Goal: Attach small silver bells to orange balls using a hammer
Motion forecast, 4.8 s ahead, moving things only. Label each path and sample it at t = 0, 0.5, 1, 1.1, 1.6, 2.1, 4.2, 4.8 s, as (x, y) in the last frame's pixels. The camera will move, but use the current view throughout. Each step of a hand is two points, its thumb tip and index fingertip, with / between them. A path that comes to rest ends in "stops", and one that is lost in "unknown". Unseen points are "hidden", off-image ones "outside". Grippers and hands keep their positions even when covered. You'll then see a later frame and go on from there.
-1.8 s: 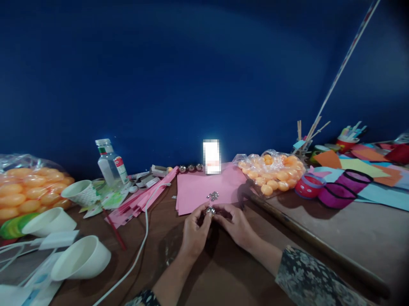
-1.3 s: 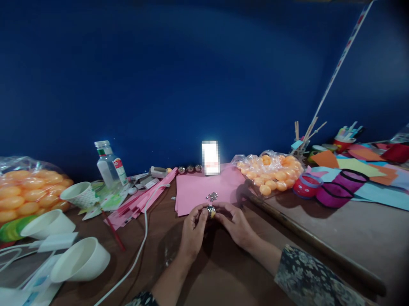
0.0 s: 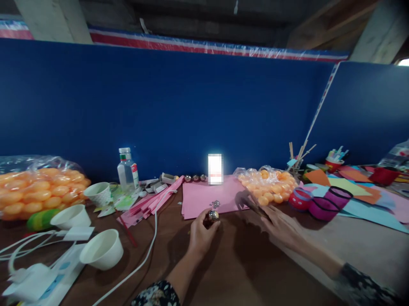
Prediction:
orange ball covered with silver studs: (213, 217) (213, 219) (214, 216) (213, 217) (213, 216) (211, 218) (201, 212) (207, 211)
claw hammer with wooden handle: (278, 224) (256, 239) (256, 234) (255, 236) (257, 234) (254, 240) (284, 230) (284, 230)
left hand: (218, 222)/(215, 209) (220, 222)/(217, 210) (220, 222)/(217, 213) (219, 222)/(216, 212) (220, 222)/(216, 212) (219, 221)/(215, 211) (207, 213)/(202, 204) (212, 215)/(206, 203)
right hand: (264, 217)/(257, 205) (248, 238)/(239, 230) (245, 233)/(235, 220) (245, 234)/(235, 221) (245, 234)/(235, 221) (244, 237)/(234, 226) unknown

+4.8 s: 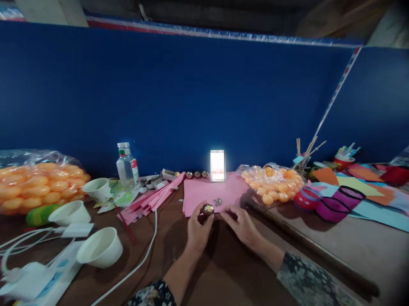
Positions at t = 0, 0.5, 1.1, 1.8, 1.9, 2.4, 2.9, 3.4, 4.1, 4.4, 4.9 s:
orange ball covered with silver studs: (208, 210) (212, 213) (215, 215) (217, 216) (217, 216) stops
left hand: (214, 215)/(208, 202) (217, 218)/(212, 205) (219, 221)/(215, 207) (219, 223)/(216, 209) (218, 223)/(216, 209) (218, 224)/(219, 210) (216, 225)/(220, 210) (216, 225)/(220, 210) (216, 225)/(221, 211) stops
right hand: (224, 212)/(220, 214) (227, 215)/(221, 214) (228, 213)/(225, 214) (227, 216)/(224, 215) (227, 215)/(224, 215) (224, 218)/(223, 219) (223, 218)/(222, 220) (223, 219)/(222, 221) stops

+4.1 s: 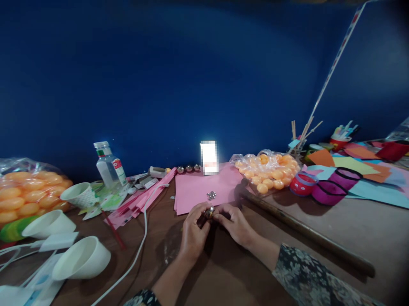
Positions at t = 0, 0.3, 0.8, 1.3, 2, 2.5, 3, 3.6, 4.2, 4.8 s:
left hand: (209, 221)/(212, 206) (208, 221)/(212, 207) (207, 223)/(214, 209) (208, 223)/(214, 208) (207, 224)/(214, 209) (210, 222)/(212, 207) (210, 213)/(210, 207) (208, 211)/(209, 202) stops
right hand: (215, 214)/(214, 217) (215, 215)/(214, 217) (215, 216)/(215, 219) (215, 217)/(215, 219) (214, 216)/(215, 217) (214, 215)/(214, 213) (214, 217)/(212, 207) (215, 215)/(211, 202) stops

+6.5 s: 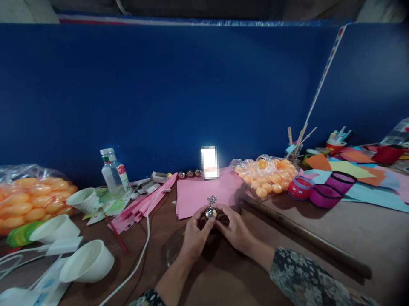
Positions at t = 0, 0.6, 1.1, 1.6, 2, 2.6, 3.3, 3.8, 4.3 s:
claw hammer with wooden handle: (284, 224) (284, 224) (278, 223) (261, 239) (257, 245) (254, 243) (261, 230) (259, 235) (259, 241)
left hand: (213, 217)/(211, 205) (216, 221)/(209, 205) (216, 222)/(213, 209) (217, 222)/(216, 213) (218, 223)/(214, 212) (216, 223)/(210, 210) (216, 221)/(211, 206) (215, 219)/(211, 206) (214, 218)/(213, 209)
right hand: (216, 221)/(211, 206) (263, 213)/(260, 201) (265, 216)/(257, 205) (252, 241)/(244, 237) (251, 244)/(246, 247) (249, 242)/(244, 245) (254, 231)/(250, 240) (253, 236)/(247, 240) (256, 237)/(245, 234)

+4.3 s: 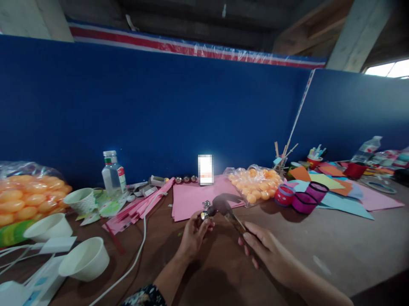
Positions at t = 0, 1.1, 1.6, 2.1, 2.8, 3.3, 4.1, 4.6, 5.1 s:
orange ball covered with silver studs: (205, 216) (203, 214) (205, 214) (216, 213) stops
claw hammer with wooden handle: (248, 238) (257, 225) stops
left hand: (209, 218)/(208, 211) (207, 214)/(206, 210) (209, 216)/(208, 211) (220, 216)/(219, 207) stops
right hand: (245, 231)/(236, 231) (248, 218)/(242, 210) (244, 215)/(238, 203) (224, 222)/(217, 208) (225, 224)/(215, 210) (224, 224)/(218, 207) (226, 225)/(217, 208) (226, 228)/(215, 210) (223, 225)/(217, 210)

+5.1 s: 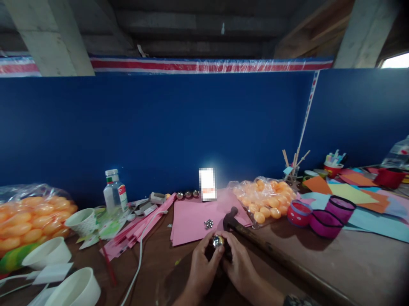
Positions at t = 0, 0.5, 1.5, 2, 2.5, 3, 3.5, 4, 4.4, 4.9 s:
left hand: (221, 246)/(217, 232) (218, 244)/(218, 228) (216, 242)/(220, 232) (220, 244)/(220, 230) (218, 243)/(219, 231) (219, 243)/(219, 237) (218, 243)/(218, 234) (216, 242)/(216, 229) (218, 242)/(222, 239) (217, 242)/(219, 236)
right hand: (225, 254)/(217, 236) (225, 247)/(222, 228) (223, 250)/(217, 233) (223, 253)/(217, 233) (224, 252)/(218, 231) (224, 254)/(216, 236) (224, 255)/(214, 236) (225, 252)/(217, 235) (226, 252)/(218, 235) (226, 251)/(220, 230)

